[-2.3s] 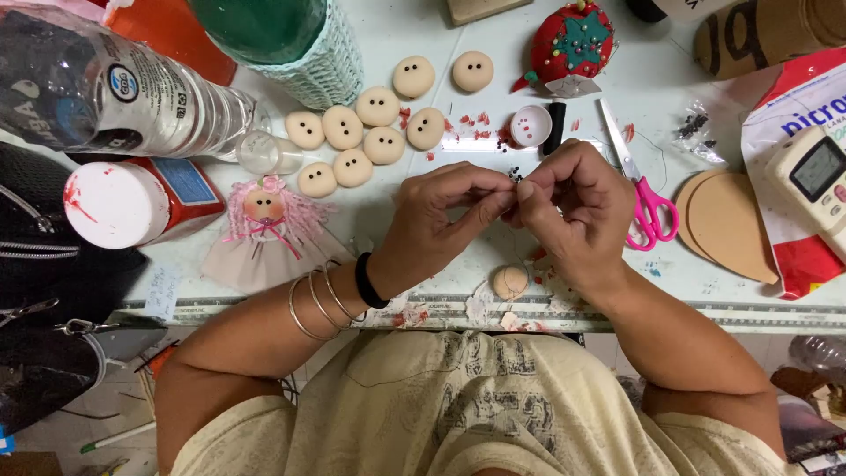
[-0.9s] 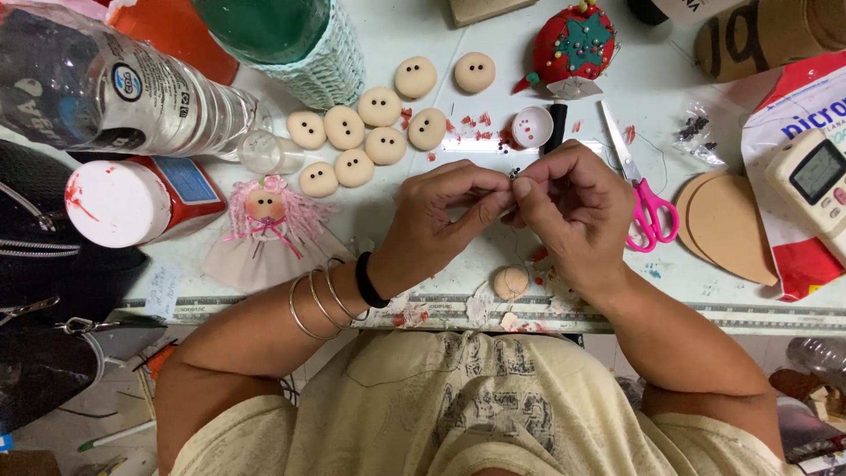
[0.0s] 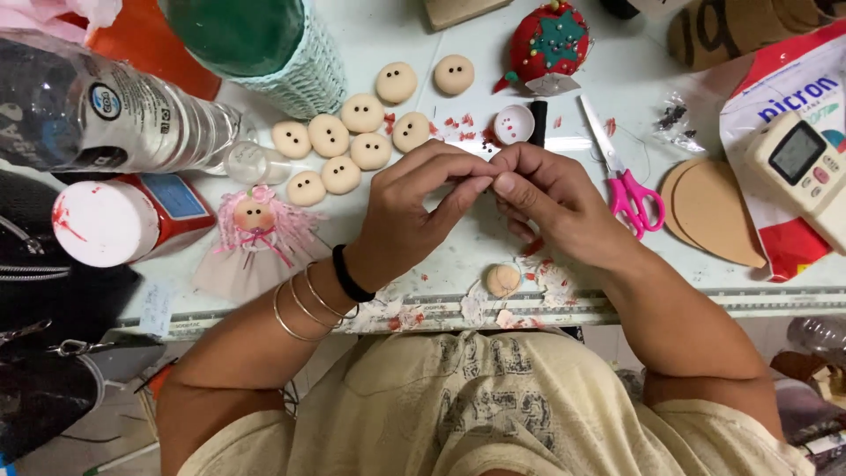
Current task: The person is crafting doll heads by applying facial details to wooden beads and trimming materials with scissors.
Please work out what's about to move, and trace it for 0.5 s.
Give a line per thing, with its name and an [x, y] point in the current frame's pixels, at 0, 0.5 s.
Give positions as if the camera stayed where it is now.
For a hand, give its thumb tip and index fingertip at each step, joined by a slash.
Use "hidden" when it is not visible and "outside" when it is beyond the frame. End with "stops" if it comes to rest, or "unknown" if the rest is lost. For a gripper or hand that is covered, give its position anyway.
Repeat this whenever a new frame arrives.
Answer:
black sewing thread: [497, 185] [481, 178]
left hand: [482, 177]/[491, 169] [459, 159]/[471, 159]

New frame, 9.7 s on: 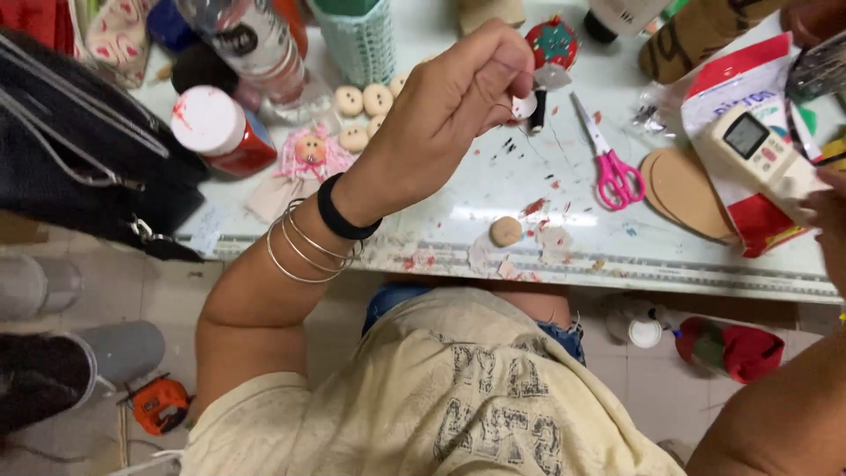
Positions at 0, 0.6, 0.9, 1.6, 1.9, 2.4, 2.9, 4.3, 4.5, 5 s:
black sewing thread: [565, 131] [585, 33] outside outside outside outside outside outside outside outside
left hand: [511, 63]/[524, 94] outside outside outside outside outside outside outside outside outside

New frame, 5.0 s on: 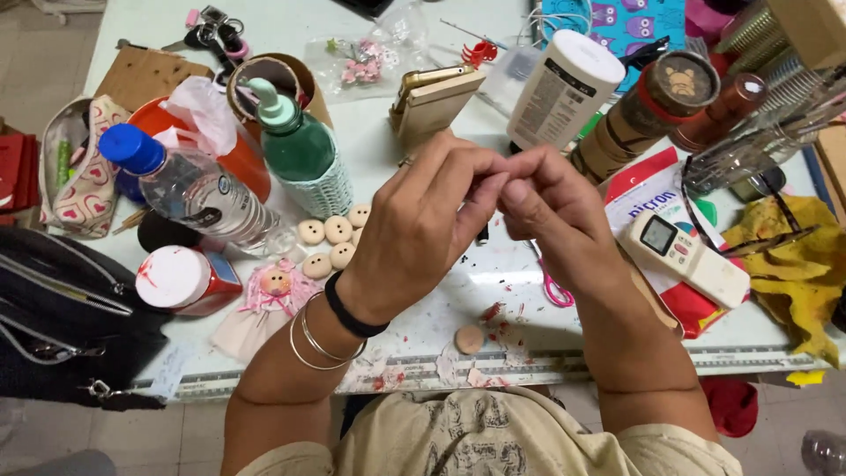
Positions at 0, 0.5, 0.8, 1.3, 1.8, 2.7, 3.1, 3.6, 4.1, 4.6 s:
left hand: [500, 176]/[501, 164] [474, 162]/[482, 148] [508, 182]/[509, 168] [501, 175]/[504, 166] [497, 174]/[500, 162] [491, 169]/[501, 152] [506, 180]/[507, 170] [501, 178]/[500, 172] [500, 174]/[502, 157] [515, 184]/[517, 162]
right hand: [517, 188]/[500, 178] [530, 172]/[524, 174] [527, 179]/[521, 182] [528, 181]/[522, 187] [531, 180]/[526, 184] [535, 173]/[529, 175] [526, 180]/[523, 186] [526, 181]/[526, 190] [531, 178]/[529, 184] [536, 175]/[533, 186]

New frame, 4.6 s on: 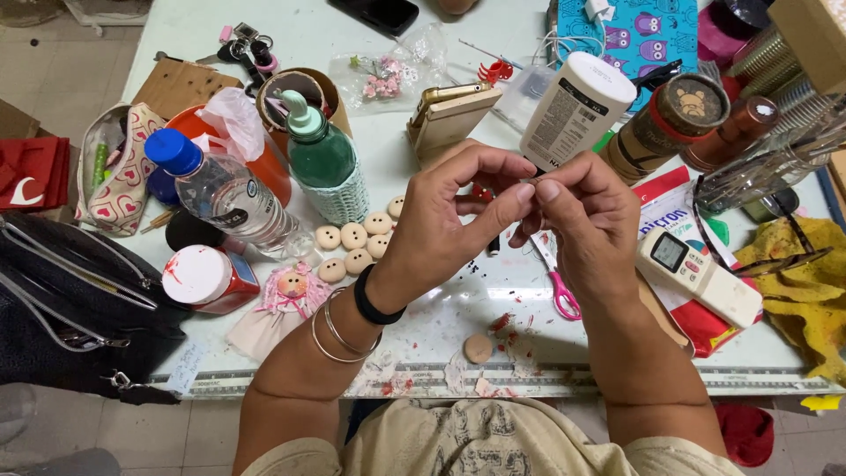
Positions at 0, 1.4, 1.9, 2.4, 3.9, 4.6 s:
black sewing thread: [534, 184] [521, 189] [530, 188] [536, 187] [535, 207] [534, 199]
left hand: [527, 193]/[529, 173] [513, 185]/[513, 183] [521, 194]/[527, 169] [524, 194]/[530, 182] [522, 206]/[526, 211] [519, 199]/[515, 206]

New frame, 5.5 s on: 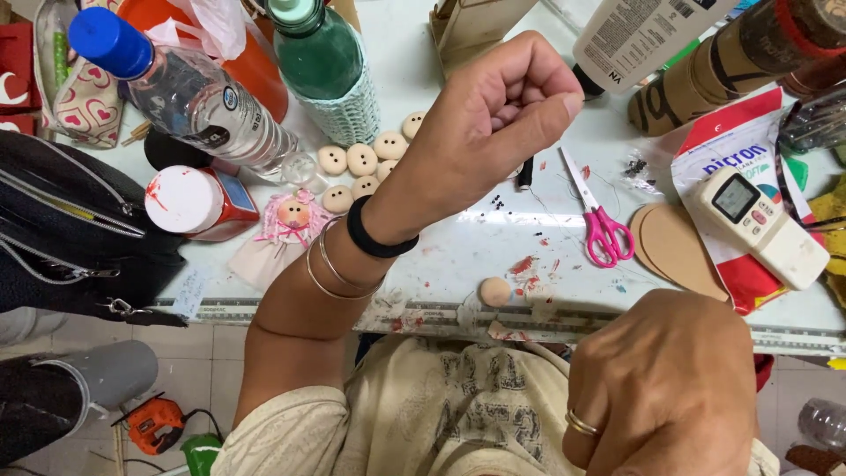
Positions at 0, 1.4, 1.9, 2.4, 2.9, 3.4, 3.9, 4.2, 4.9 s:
black sewing thread: [590, 218] [596, 128] [624, 76] [632, 106] [604, 108] [584, 86] [518, 223] [583, 145] [624, 210]
thin sewing needle: [582, 102] hidden [618, 109] [624, 109] [600, 78] [569, 50] hidden hidden hidden
left hand: [579, 104]/[568, 109] [587, 102]/[585, 108] [608, 122]/[597, 137] [612, 115]/[610, 116] [582, 76]/[585, 78] [553, 35]/[560, 28] [589, 73]/[582, 62] [576, 84]/[574, 87] [612, 227]/[622, 206]
right hand: outside/[633, 453] [611, 130]/[612, 123] [619, 80]/[621, 79] [601, 91]/[634, 112] [580, 107]/[615, 134] [599, 102]/[608, 131] [600, 118]/[625, 154] [629, 146]/[661, 170] [617, 198]/[672, 217]

